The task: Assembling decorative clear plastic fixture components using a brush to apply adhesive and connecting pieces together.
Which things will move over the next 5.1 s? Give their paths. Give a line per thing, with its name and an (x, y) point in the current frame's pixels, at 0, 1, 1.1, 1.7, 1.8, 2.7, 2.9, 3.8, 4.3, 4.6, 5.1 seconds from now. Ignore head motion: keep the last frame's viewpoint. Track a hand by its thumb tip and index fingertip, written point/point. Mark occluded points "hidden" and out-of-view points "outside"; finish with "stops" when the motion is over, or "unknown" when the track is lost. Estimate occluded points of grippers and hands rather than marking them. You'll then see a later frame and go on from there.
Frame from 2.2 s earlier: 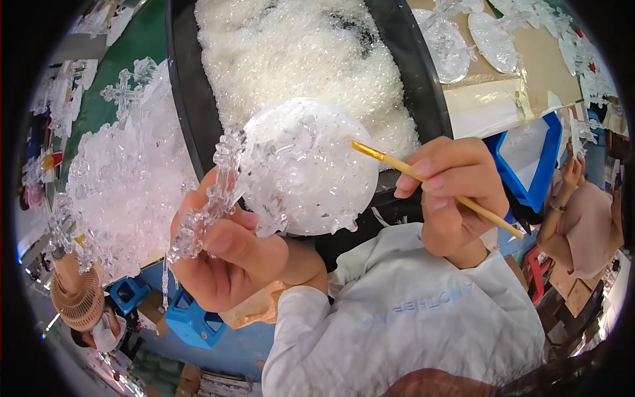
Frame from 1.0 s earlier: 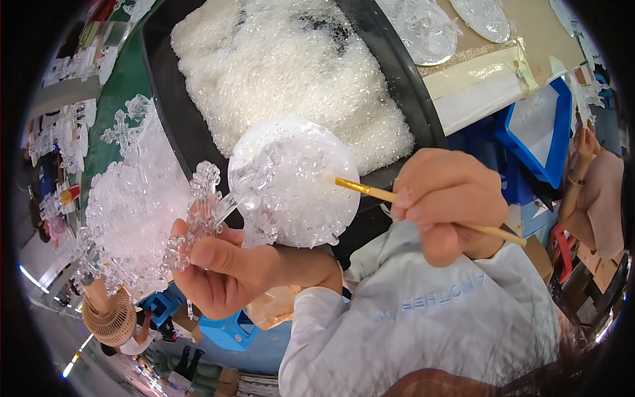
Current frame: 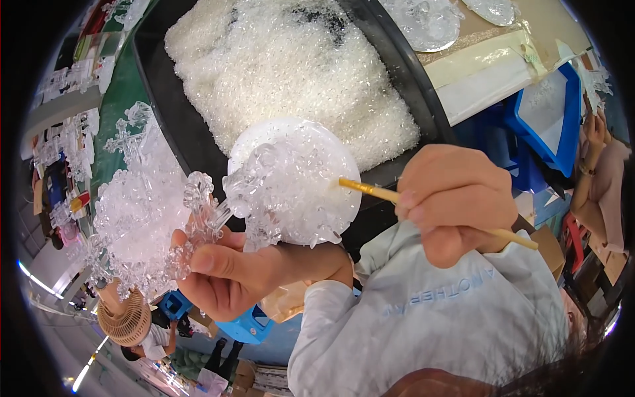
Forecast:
wooden brush with gold ferrule: (433, 210) (420, 146) (417, 145) (429, 148) (438, 147) (431, 143) (432, 145) (430, 149) (423, 153) (414, 145) (383, 136)
clear cross ornament on round base: (270, 191) (269, 193) (268, 194) (271, 197) (278, 187) (275, 191) (275, 192) (274, 192) (269, 197) (254, 206) (219, 220)
left hand: (177, 262)/(201, 236) (183, 262)/(179, 236) (183, 264)/(179, 237) (188, 267)/(173, 238) (191, 260)/(176, 233) (190, 256)/(179, 230) (186, 256)/(176, 229) (192, 252)/(188, 226) (197, 250)/(202, 222) (208, 258)/(195, 217) (221, 276)/(230, 212)
right hand: (417, 217)/(416, 217) (375, 186)/(359, 179) (373, 186)/(358, 178) (362, 218)/(366, 181) (396, 213)/(375, 181) (363, 221)/(370, 179) (363, 222)/(370, 182) (381, 220)/(364, 189) (361, 227)/(358, 192) (373, 201)/(373, 184) (371, 182)/(361, 162)

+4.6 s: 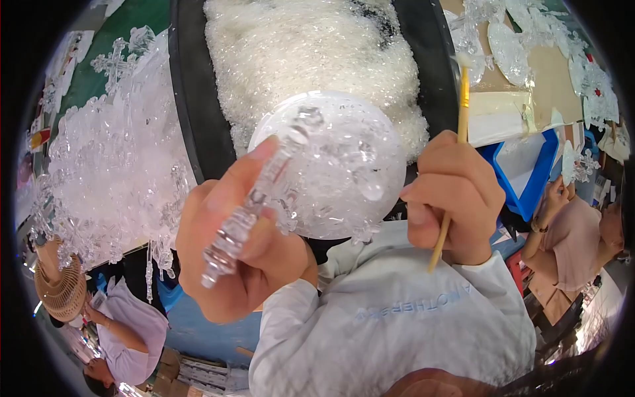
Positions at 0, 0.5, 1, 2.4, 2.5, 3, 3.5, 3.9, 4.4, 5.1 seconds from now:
wooden brush with gold ferrule: (458, 159) (443, 143) (402, 52) (441, 137) (444, 130) (443, 105) (464, 117) (439, 112) (439, 161) (464, 164)
clear cross ornament on round base: (313, 171) (335, 156) (359, 180) (359, 247) (365, 230) (368, 202) (375, 163) (339, 112) (272, 160) (275, 225)
left hand: (237, 229)/(201, 168) (268, 260)/(263, 173) (299, 179)/(276, 134) (340, 214)/(331, 210) (356, 188)/(351, 182) (362, 152)/(356, 145) (356, 118)/(348, 124) (354, 185)/(356, 201) (319, 272)/(311, 330) (347, 317)/(316, 384)
right hand: (403, 200)/(412, 184) (405, 182)/(410, 160) (436, 166)/(396, 163) (406, 148)/(410, 135) (402, 137)/(402, 130) (407, 118)/(405, 100) (411, 93)/(430, 79) (402, 95)/(406, 62) (371, 146)/(407, 138) (376, 192)/(430, 172)

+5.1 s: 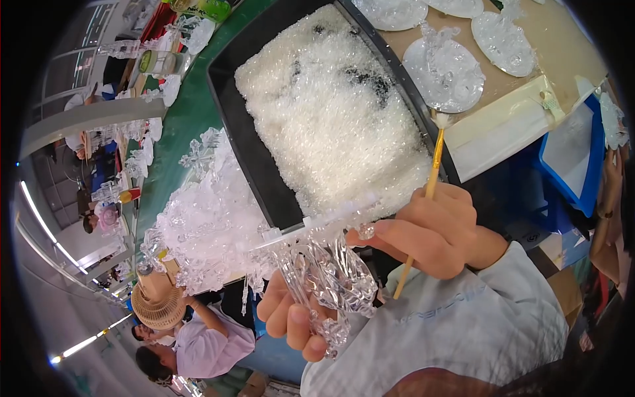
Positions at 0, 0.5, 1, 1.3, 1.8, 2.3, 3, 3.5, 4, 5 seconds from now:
wooden brush with gold ferrule: (428, 203) (439, 203) (528, 218) (570, 227) (614, 239) (545, 253) (449, 213) (435, 196) (427, 194) (462, 236)
clear cross ornament on round base: (322, 258) (268, 221) (258, 207) (262, 204) (587, 62) (570, 55) (557, 48) stops
clear cross ornament on round base: outside outside outside outside outside outside outside outside outside (239, 191)
left hand: (339, 309)/(311, 343) (260, 314)/(236, 318) (307, 273)/(295, 308) (298, 268)/(293, 313) unknown
right hand: (364, 235)/(382, 221) (385, 233)/(395, 221) (366, 164)/(312, 126) (360, 113)/(280, 57) (612, 240)/(595, 208) (511, 263)/(514, 263) (435, 240)/(431, 228) (421, 230)/(416, 224) (420, 231)/(411, 226) (485, 253)/(478, 215)

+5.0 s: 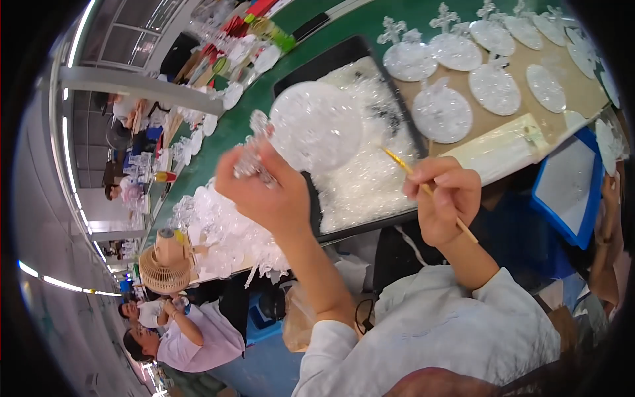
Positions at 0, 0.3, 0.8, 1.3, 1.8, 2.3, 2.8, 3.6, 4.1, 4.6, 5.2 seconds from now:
wooden brush with gold ferrule: (429, 192) (386, 201) (377, 205) (370, 206) (361, 208) (400, 207) (402, 196) (406, 203) (405, 218) (397, 222) (393, 221)
clear cross ornament on round base: (303, 131) (313, 164) (324, 169) (324, 170) (321, 174) (314, 179) (317, 177) (345, 193) (358, 208) (363, 208) (365, 205)
left hand: (263, 139)/(237, 145) (288, 182)/(267, 190) (307, 187)/(280, 207) (302, 195)/(279, 211) (294, 195)/(269, 216) (281, 212)/(265, 225) (267, 184)/(255, 191) (319, 166)/(303, 157) (317, 179)/(297, 169) (319, 179)/(300, 170) (323, 181)/(303, 173)
right hand: (447, 206)/(439, 178) (388, 202)/(390, 198) (369, 220)/(369, 209) (367, 223)/(367, 206) (371, 222)/(375, 211) (391, 212)/(395, 203) (400, 210)/(404, 203) (409, 209)/(411, 201) (410, 223)/(408, 216) (403, 234)/(403, 228) (401, 223)/(402, 221)

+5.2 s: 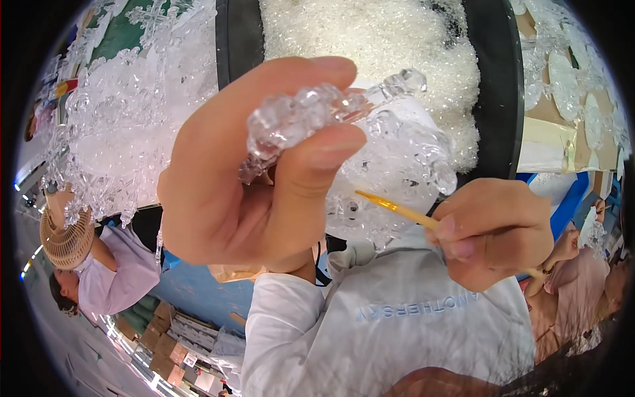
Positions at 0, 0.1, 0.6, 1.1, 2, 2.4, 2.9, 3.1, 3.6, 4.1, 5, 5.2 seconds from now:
wooden brush with gold ferrule: (443, 227) (444, 228) (451, 231) (462, 235) (461, 246) (414, 255) (425, 247) (448, 248) (438, 246) (460, 238) (453, 250) (455, 243)
clear cross ornament on round base: (379, 159) (386, 161) (382, 167) (366, 176) (362, 187) (368, 179) (379, 176) (379, 171) (368, 186) (370, 179) (345, 208) (365, 171)
left hand: (373, 138)/(269, 69) (378, 139)/(275, 69) (386, 139)/(288, 70) (385, 138)/(300, 66) (334, 35)/(300, 9) (328, 34)/(305, 14) (333, 28)/(309, 9) (329, 30)/(307, 13) (318, 49)/(299, 42) (327, 44)/(307, 20) (306, 70)/(279, 19) (322, 27)/outside
right hand: (454, 236)/(468, 244) (458, 237)/(471, 247) (452, 246)/(469, 246) (478, 244)/(490, 251) (472, 277)/(487, 284) (422, 266)/(436, 267) (433, 258)/(444, 264) (448, 274)/(462, 261) (451, 264)/(460, 265) (463, 252)/(477, 260) (462, 286)/(469, 262) (459, 271)/(473, 259)

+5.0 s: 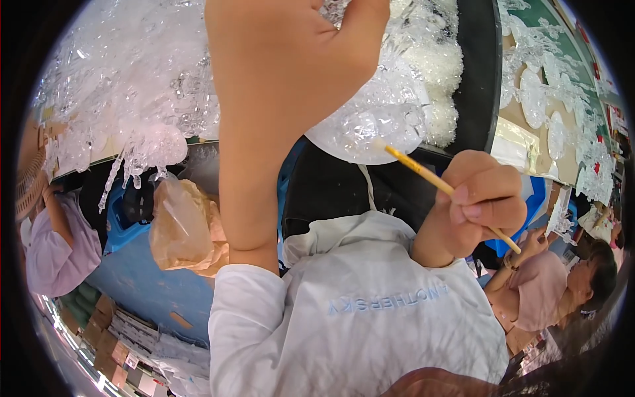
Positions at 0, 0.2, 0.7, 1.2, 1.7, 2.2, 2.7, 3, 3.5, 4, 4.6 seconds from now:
wooden brush with gold ferrule: (451, 192) (452, 186) (501, 165) (466, 162) (455, 161) (463, 159) (476, 171) (454, 181) (466, 180) (484, 162) (477, 236)
clear cross ornament on round base: (377, 104) (377, 103) (386, 96) (407, 68) (415, 47) (417, 43) (432, 51) (438, 64) (439, 60) (435, 65) (413, 84)
left hand: outside outside outside (385, 10)/outside outside outside (433, 19)/outside (433, 20)/outside (435, 15)/outside (425, 6)/outside (349, 17)/outside
right hand: (466, 223)/(465, 208) (460, 210)/(468, 204) (510, 190)/(516, 195) (462, 167)/(469, 164) (457, 163)/(470, 170) (464, 165)/(471, 175) (470, 184)/(489, 186) (451, 193)/(474, 198) (460, 193)/(474, 198) (482, 220)/(504, 230) (454, 184)/(446, 127)

